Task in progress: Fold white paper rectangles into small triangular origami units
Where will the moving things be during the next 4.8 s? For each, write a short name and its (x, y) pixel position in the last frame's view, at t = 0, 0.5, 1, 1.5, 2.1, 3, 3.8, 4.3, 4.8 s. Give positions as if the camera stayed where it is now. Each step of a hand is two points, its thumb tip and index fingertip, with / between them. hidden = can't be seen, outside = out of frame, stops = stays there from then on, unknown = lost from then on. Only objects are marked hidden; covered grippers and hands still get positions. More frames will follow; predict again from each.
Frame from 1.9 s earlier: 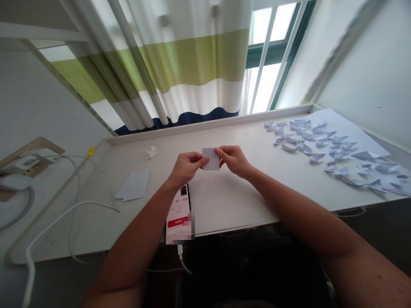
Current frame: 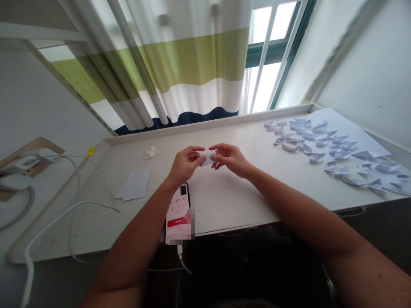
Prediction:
left hand: (209, 158)/(206, 151) (213, 159)/(209, 164) (214, 161)/(209, 161) (208, 155)/(208, 157) (212, 158)/(210, 158) (214, 158)/(212, 160) (211, 158)/(210, 161) (216, 165)/(213, 167) (216, 164)/(214, 167)
right hand: (209, 158)/(207, 151) (208, 158)/(210, 163) (209, 151)/(211, 157) (209, 161)/(208, 159) (211, 164)/(211, 160) (208, 158)/(209, 160) (206, 159)/(210, 162) (208, 156)/(213, 165) (210, 156)/(214, 165)

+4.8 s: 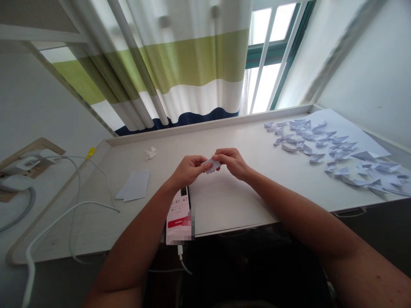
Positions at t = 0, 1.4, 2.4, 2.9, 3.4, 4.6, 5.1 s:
small folded white paper: (213, 165) (215, 160) (213, 158) (212, 155) (212, 156) (210, 164) (207, 160)
left hand: (217, 164)/(214, 167) (219, 159)/(219, 157) (221, 162)/(220, 160) (216, 165)/(219, 162) (212, 161)/(216, 158) (213, 156)/(211, 160) (210, 151)/(207, 153)
right hand: (210, 157)/(214, 165) (210, 155)/(211, 156) (213, 148)/(215, 155) (205, 158)/(212, 152) (216, 154)/(212, 156) (209, 156)/(212, 158) (209, 167)/(203, 161)

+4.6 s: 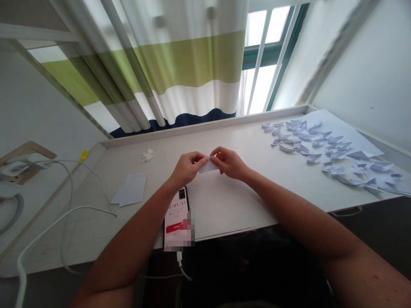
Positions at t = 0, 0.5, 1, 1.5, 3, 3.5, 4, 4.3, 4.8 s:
small folded white paper: (209, 166) (206, 162) (207, 163) (207, 158) (207, 157) (209, 156) (209, 159) stops
left hand: (211, 159)/(209, 162) (208, 153)/(205, 155) (212, 157)/(211, 158) (212, 157)/(209, 156) (213, 159)/(210, 155) (213, 159)/(212, 158) (213, 159)/(212, 160) (214, 158)/(213, 159) (215, 162)/(210, 160)
right hand: (208, 159)/(211, 160) (208, 169)/(201, 163) (210, 159)/(210, 162) (207, 157)/(208, 158) (209, 158)/(213, 152) (210, 156)/(209, 153) (209, 158)/(212, 162) (208, 157)/(214, 164) (209, 158)/(210, 160)

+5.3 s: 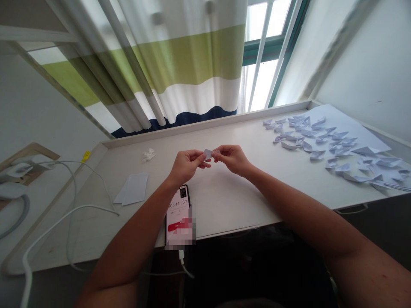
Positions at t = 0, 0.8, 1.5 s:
right hand: (210, 154)/(211, 157) (212, 151)/(211, 148) (210, 154)/(211, 156)

